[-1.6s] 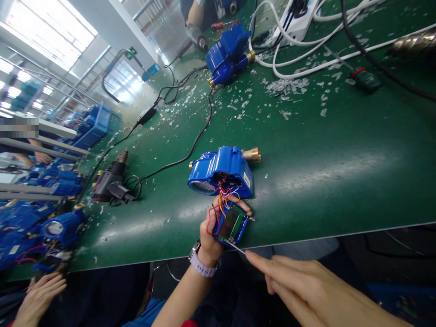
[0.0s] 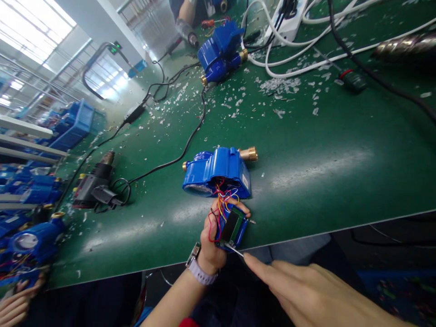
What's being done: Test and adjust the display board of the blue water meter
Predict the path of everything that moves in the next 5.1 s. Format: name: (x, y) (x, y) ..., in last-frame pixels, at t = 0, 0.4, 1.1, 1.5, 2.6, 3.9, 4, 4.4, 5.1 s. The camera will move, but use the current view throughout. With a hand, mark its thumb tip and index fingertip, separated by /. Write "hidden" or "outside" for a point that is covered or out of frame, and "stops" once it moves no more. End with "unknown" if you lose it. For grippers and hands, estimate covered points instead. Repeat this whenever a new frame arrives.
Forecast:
green LCD display board in blue holder: (233, 230) (232, 228) (232, 228) (231, 228) (228, 226) stops
green-handled screwdriver: (242, 255) (240, 255) (237, 253) (235, 252) (231, 247) hidden hidden hidden hidden
left hand: (212, 211)/(236, 206) (212, 210)/(235, 204) (213, 210)/(235, 206) (212, 211)/(232, 205) (210, 212)/(228, 201) (206, 211)/(231, 204) (206, 211)/(229, 204) stops
right hand: (295, 287)/(246, 260) (287, 287)/(244, 261) (274, 287)/(240, 257) (267, 283)/(235, 256) (262, 276)/(232, 251) (254, 264)/(222, 239) (252, 264)/(220, 239) (245, 261)/(218, 237) (236, 259)/(216, 236)

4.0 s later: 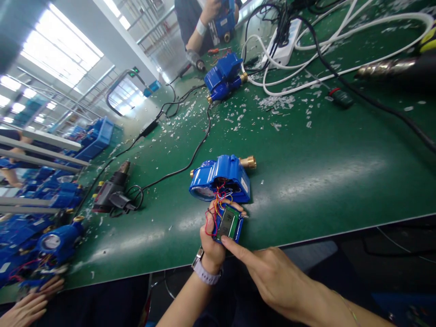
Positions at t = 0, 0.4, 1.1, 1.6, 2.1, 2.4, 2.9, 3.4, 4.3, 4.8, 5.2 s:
green-handled screwdriver: hidden hidden hidden (250, 268) (262, 269) (247, 257) (246, 257) (243, 254) (241, 256) (230, 248) (230, 245)
right hand: (252, 265)/(223, 240) (245, 261)/(221, 238) (236, 258)/(219, 238) (243, 279)/(228, 244) (284, 293)/(255, 271) (286, 276)/(249, 263) (298, 291)/(250, 261) (279, 285)/(243, 257) (256, 265)/(230, 240) (263, 269)/(230, 251) (275, 274)/(235, 248)

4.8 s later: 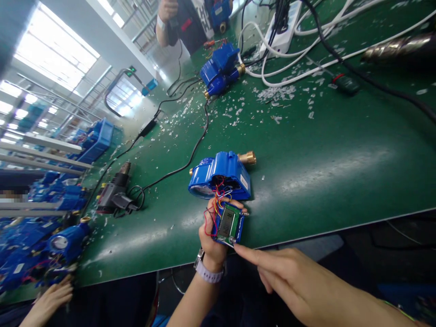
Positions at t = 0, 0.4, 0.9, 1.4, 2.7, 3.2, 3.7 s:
green LCD display board in blue holder: (229, 223) (228, 222) (227, 223) (242, 202) (251, 173) stops
blue water meter body: (220, 176) (220, 176) (217, 178) (218, 170) (215, 158) stops
green-handled screwdriver: (232, 246) (232, 242) (231, 241) (267, 228) (292, 198) stops
left hand: (206, 211)/(228, 203) (207, 209)/(228, 201) (207, 211)/(227, 201) (223, 188)/(238, 176) (187, 226)/(187, 214) (188, 226)/(187, 214) (191, 237)/(199, 244)
right hand: (266, 268)/(231, 249) (278, 271)/(237, 247) (261, 263)/(233, 244) (271, 237)/(258, 222) unknown

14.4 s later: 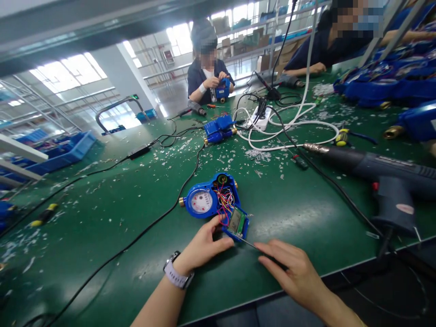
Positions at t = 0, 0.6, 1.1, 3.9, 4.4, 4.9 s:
green LCD display board in blue holder: (236, 223) (234, 233) (230, 258) (227, 255) (227, 252) (227, 255)
blue water meter body: (211, 198) (211, 198) (211, 211) stops
green-handled screwdriver: (262, 252) (260, 260) (259, 291) (240, 287) (240, 284) hidden
left hand: (236, 241)/(234, 218) (227, 262)/(238, 224) (231, 300)/(237, 237) (235, 284)/(231, 235) (235, 274)/(230, 232) (233, 280)/(231, 235)
right hand: (263, 256)/(252, 247) (263, 267)/(248, 257) (264, 298)/(249, 289) (273, 313)/(240, 287) (284, 326)/(244, 287) (268, 309)/(229, 273)

